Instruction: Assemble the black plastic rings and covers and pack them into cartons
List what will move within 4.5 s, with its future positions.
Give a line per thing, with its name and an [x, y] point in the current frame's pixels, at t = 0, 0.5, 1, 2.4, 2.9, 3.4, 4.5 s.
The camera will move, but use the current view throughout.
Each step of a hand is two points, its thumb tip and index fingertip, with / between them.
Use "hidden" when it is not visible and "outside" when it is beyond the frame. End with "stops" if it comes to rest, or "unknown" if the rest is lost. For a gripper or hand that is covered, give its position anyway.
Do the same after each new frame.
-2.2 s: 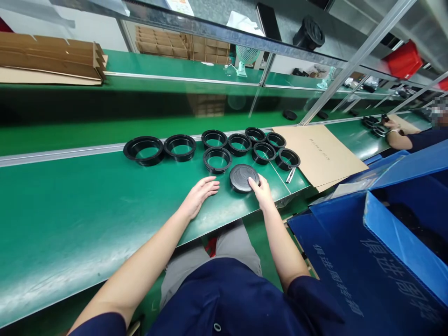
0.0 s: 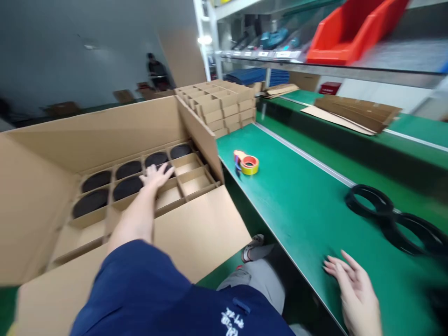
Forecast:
right hand: [333, 259]/[339, 248] [325, 250]/[325, 238] unknown

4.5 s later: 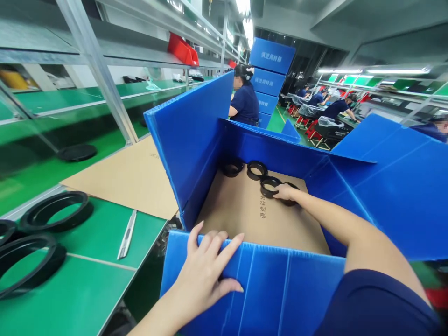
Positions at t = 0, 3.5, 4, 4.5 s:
round black cover: [77, 152] [77, 152] [46, 175] hidden
blue plastic box flap: [273, 289] [211, 256] hidden hidden
right hand: [270, 198]/[271, 194] outside [25, 170]/[38, 171] unknown

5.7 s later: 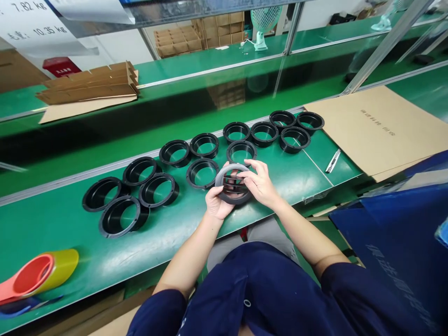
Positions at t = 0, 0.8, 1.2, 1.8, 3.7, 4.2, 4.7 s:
round black cover: [234, 182] [232, 182] [240, 174] [239, 170] outside hidden hidden
black plastic ring: [242, 153] [242, 153] [242, 153] [242, 174] outside hidden hidden
left hand: [224, 184]/[226, 164] [211, 173]/[225, 164] [222, 175]/[236, 169] [258, 219]/[270, 213] outside unknown
right hand: [245, 179]/[236, 176] [249, 188]/[237, 173] [234, 188]/[235, 158] [238, 177]/[239, 155] unknown

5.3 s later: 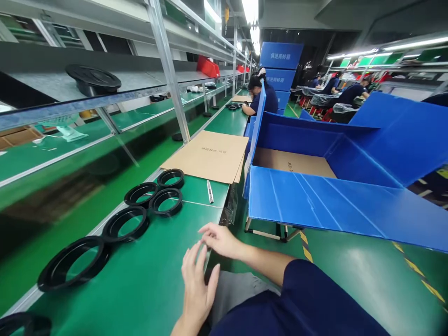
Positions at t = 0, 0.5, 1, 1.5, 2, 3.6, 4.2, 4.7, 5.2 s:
brown cardboard sheet: [293, 165] [293, 165] [293, 165] [293, 165] [298, 165] outside [240, 68] [201, 150] [207, 153]
blue plastic box flap: [343, 207] [343, 207] [319, 212] [324, 217] [329, 216] [320, 199] stops
left hand: [214, 264]/[207, 249] [213, 267]/[203, 245] [205, 262]/[200, 243] [276, 205]/[278, 174] [275, 209]/[276, 177] [205, 260]/[212, 255] stops
right hand: [199, 243]/[198, 236] [293, 226]/[274, 211] [301, 200]/[295, 180] [293, 199]/[296, 188] [255, 186]/[255, 185] unknown

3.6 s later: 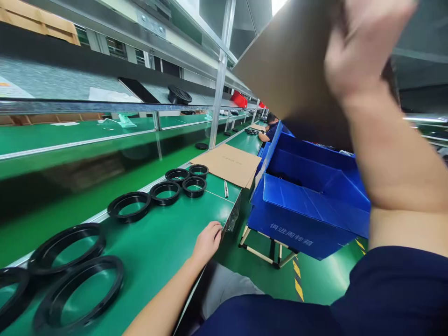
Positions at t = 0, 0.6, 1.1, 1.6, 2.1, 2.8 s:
brown cardboard sheet: [311, 70] [276, 108] [231, 152] [230, 158] [229, 162] [232, 162]
right hand: [318, 26]/[307, 21] [233, 104]/[227, 110] [232, 149]/[232, 147] unknown

